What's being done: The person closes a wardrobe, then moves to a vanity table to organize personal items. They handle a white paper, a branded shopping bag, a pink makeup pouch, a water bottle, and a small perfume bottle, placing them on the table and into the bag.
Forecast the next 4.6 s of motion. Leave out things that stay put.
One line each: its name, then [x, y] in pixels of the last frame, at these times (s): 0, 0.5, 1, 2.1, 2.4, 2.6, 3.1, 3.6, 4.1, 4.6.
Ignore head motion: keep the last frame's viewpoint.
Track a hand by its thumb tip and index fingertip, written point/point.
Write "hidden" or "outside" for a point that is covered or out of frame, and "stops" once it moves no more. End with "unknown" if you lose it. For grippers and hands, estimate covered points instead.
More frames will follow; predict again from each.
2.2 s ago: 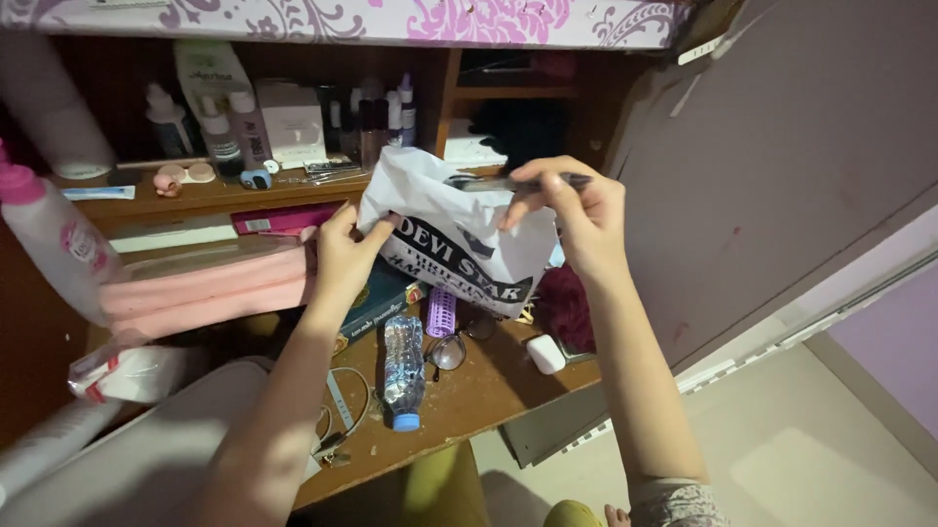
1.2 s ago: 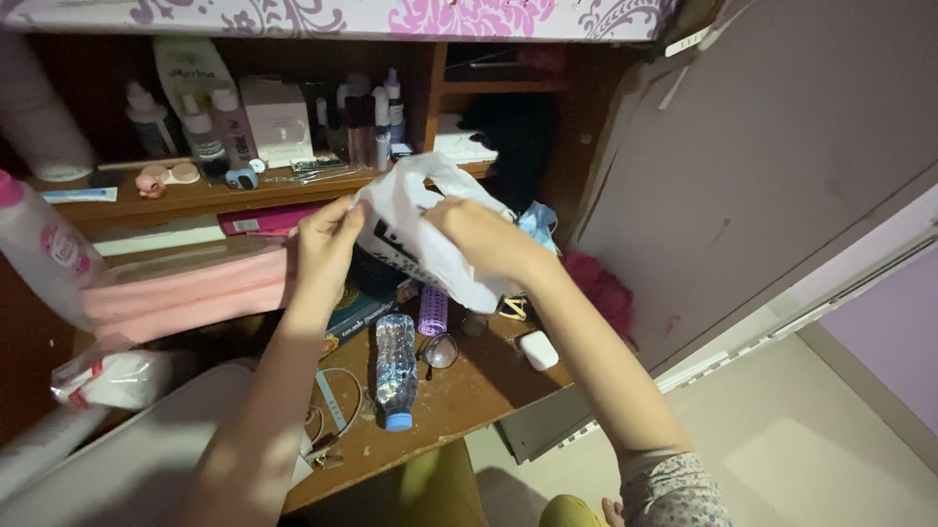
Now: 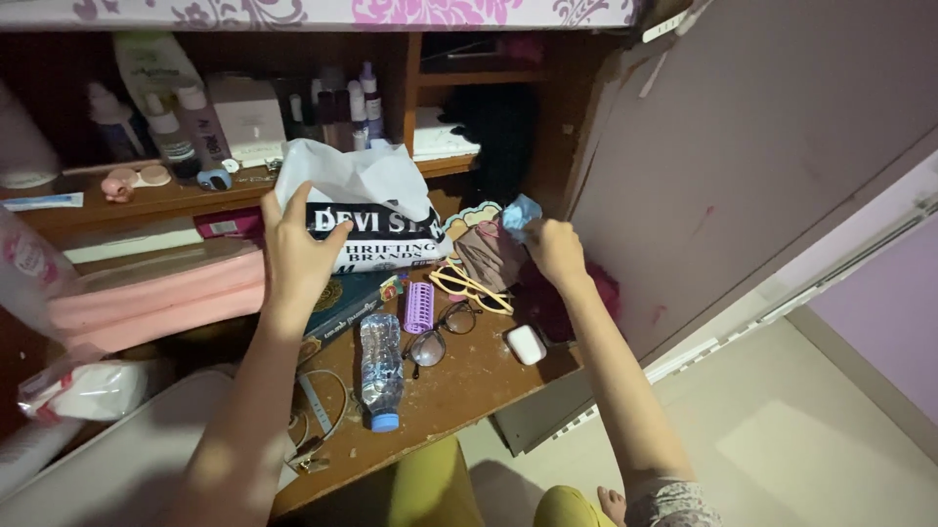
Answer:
white printed plastic shopping bag: [363, 212] [366, 212] [367, 215] [351, 261] stops
blue face mask with pink beaded strap: [520, 217] [495, 143] [393, 121] [50, 369] [32, 447] outside [59, 475] [67, 476] [45, 479] [77, 464]
pink makeup pouch: [158, 297] [158, 297] [158, 297] [131, 299] [145, 305] [151, 286] [171, 266] [167, 262] [183, 253] [183, 253]
left hand: [348, 227]/[305, 185] [350, 234]/[320, 199] [336, 214]/[314, 169] outside outside outside/[9, 366] [35, 382]/[50, 359] [22, 402]/[49, 365] [7, 402]/[56, 351] [98, 366]/[122, 340]
right hand: [529, 239]/[530, 232] [544, 158]/[535, 147] [505, 124]/[492, 115] [220, 319]/[164, 260] [217, 323]/[182, 282] [206, 293]/[174, 262] [181, 250]/[143, 225] [178, 244]/[144, 232] [168, 338]/[193, 321] [198, 344]/[211, 329]

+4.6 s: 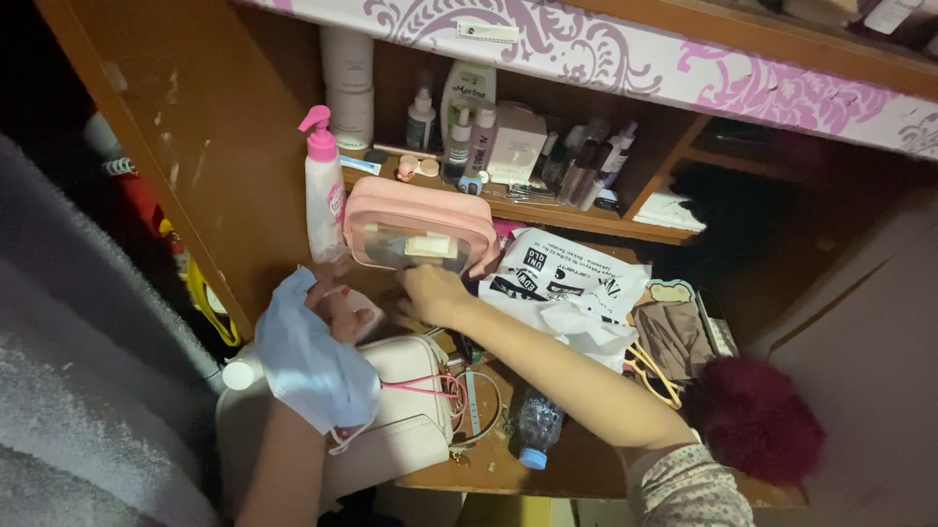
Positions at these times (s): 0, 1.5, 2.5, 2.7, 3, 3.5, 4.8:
blue face mask with pink beaded strap: [315, 359] [429, 335] stops
black hair ties: [412, 313] [519, 205] [517, 200] [504, 198] [506, 199] [491, 208] [464, 170]
left hand: [346, 291]/[365, 278] [453, 221]/[461, 207] [461, 227]/[467, 216] [468, 231]/[471, 214] [461, 220]/[465, 219] [423, 198]/[419, 204] [401, 191]/[394, 199]
right hand: [400, 302]/[410, 293] [492, 227]/[486, 229] [483, 221]/[484, 233] [470, 220]/[471, 228] [470, 223]/[477, 233] [470, 244]/[471, 229] [472, 221]/[457, 224]

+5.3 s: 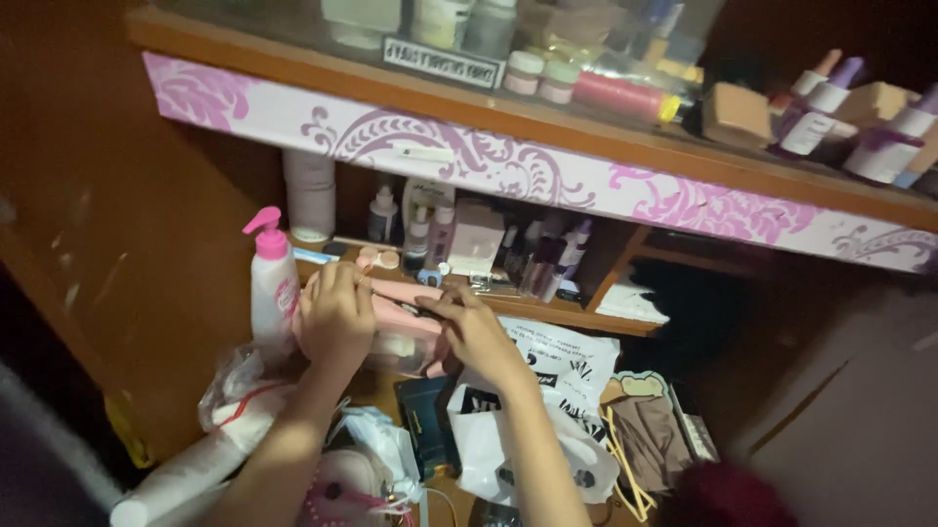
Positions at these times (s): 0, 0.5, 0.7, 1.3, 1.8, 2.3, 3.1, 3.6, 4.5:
left hand: [365, 280]/[359, 288] [364, 278]/[357, 287] [365, 280]/[358, 290] [368, 281]/[364, 286] [366, 279]/[365, 284] [388, 286]/[382, 290] [406, 294]/[400, 298] [401, 298]/[398, 306] [400, 289]/[398, 299]
right hand: [445, 326]/[418, 305] [434, 336]/[426, 312] [443, 333]/[442, 300] [416, 322]/[409, 317] [419, 326]/[416, 330] [408, 331]/[404, 311] [418, 335]/[386, 313] [417, 339]/[389, 316] [433, 326]/[424, 322]

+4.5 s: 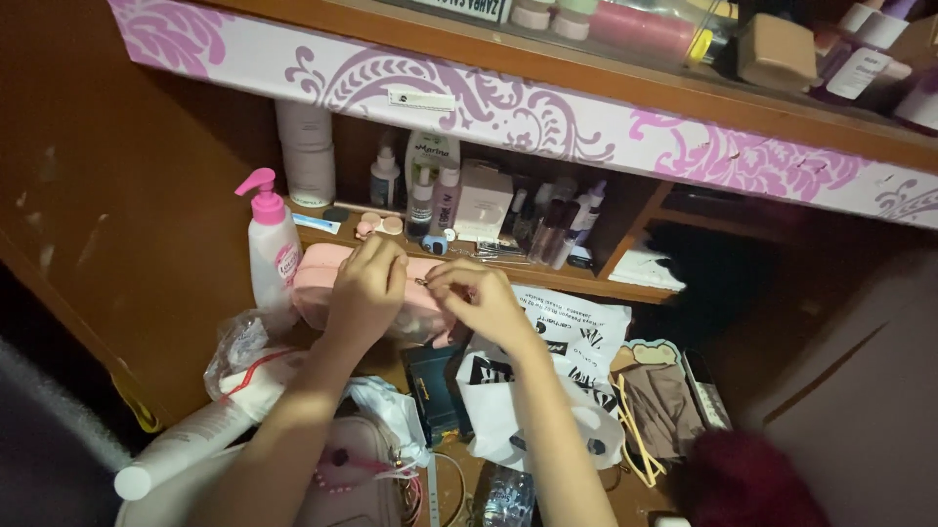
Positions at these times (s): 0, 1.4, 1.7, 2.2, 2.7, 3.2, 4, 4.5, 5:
pink makeup pouch: [378, 293] [380, 287] [385, 292] [377, 328] stops
clear pack of cotton pads: [252, 366] [252, 366] [252, 366] [252, 366] [237, 380] [323, 336] [300, 355] [294, 357] [274, 353]
small white lotion bottle: [185, 445] [185, 445] [185, 445] [200, 439] [215, 432] [241, 382] [287, 323] [339, 288] [374, 301]
left hand: [402, 256]/[400, 266] [406, 267]/[407, 273] [359, 264]/[337, 264] [255, 388]/[248, 360] [188, 472]/[198, 428] [234, 372]/[231, 339] [274, 272]/[279, 232] [339, 236]/[350, 200] [381, 255]/[393, 233]
right hand: [437, 293]/[427, 289] [468, 303]/[462, 297] [467, 296]/[465, 271] [372, 377]/[359, 333] [239, 403]/[229, 331] [362, 339]/[363, 329] [354, 360]/[361, 358] [357, 357]/[360, 344] [380, 373]/[388, 348]

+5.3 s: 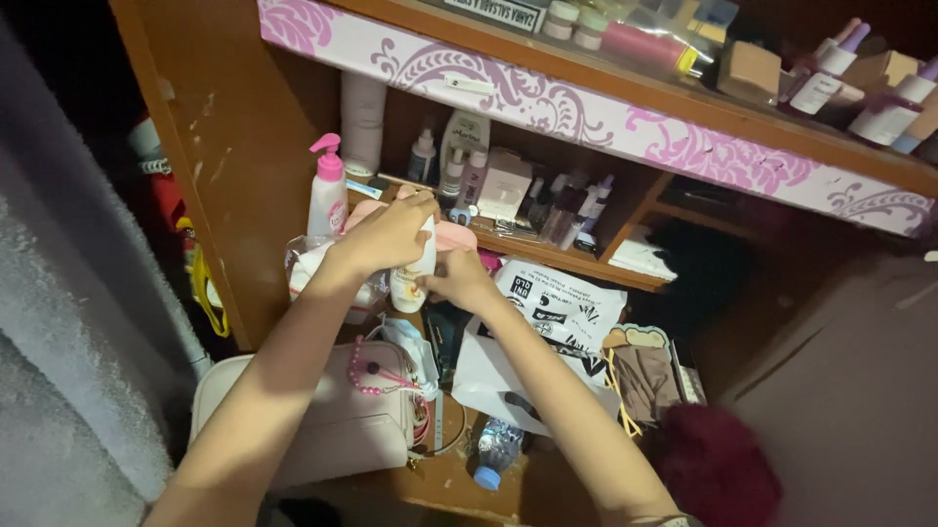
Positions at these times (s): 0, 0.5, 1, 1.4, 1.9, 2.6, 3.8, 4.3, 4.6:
white printed plastic shopping bag: [545, 344] [545, 344] [545, 344] [527, 350] [525, 352] [537, 363] [560, 356] stops
dark teal book with gold emblem: [446, 334] [446, 334] [446, 334] [446, 334] [444, 338] [463, 347] [513, 282] stops
left hand: [429, 236]/[440, 217] [414, 251]/[422, 230] [414, 264]/[424, 236] [469, 271]/[476, 271] [463, 278]/[464, 273] [427, 268]/[436, 261] [477, 255]/[483, 220] [483, 255]/[499, 223] [480, 257]/[497, 224]
right hand: [410, 285]/[418, 277] [416, 287]/[420, 280] [463, 342]/[460, 329] [496, 332]/[498, 324] [446, 349]/[450, 306] [473, 337]/[468, 315] [537, 271]/[545, 258] [543, 281]/[548, 268] [540, 280]/[545, 266]

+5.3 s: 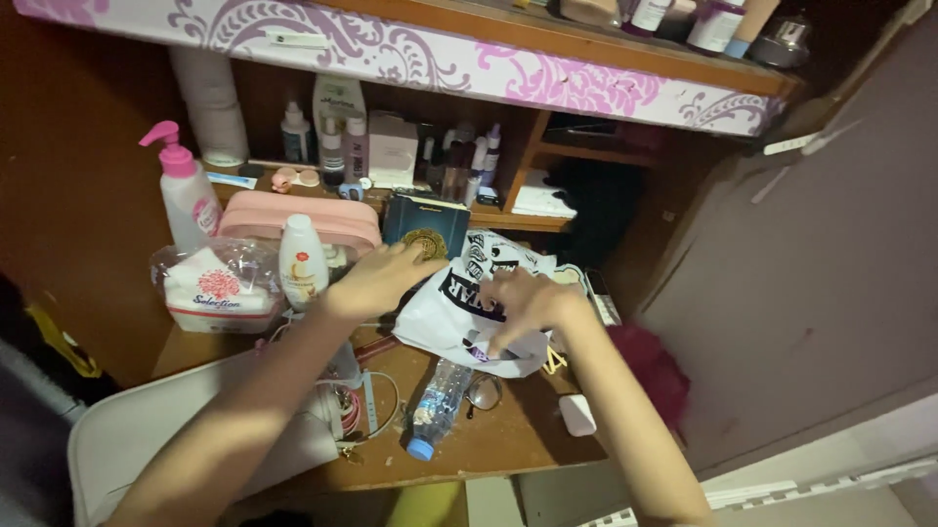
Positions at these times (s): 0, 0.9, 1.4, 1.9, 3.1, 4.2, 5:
white printed plastic shopping bag: [472, 305] [543, 231] [568, 214] [590, 192] [635, 226] [556, 309] [516, 267]
left hand: [390, 286]/[440, 265] [510, 171]/[497, 186] [533, 145]/[535, 149] [535, 176]/[512, 135] [570, 205]/[536, 239] [575, 260]/[582, 205] [485, 206]/[481, 196]
right hand: [493, 359]/[491, 312] [622, 218]/[608, 205] [575, 244]/[611, 220] [627, 189]/[645, 178] [594, 234]/[627, 191] [586, 270]/[577, 266] [573, 258]/[567, 261]

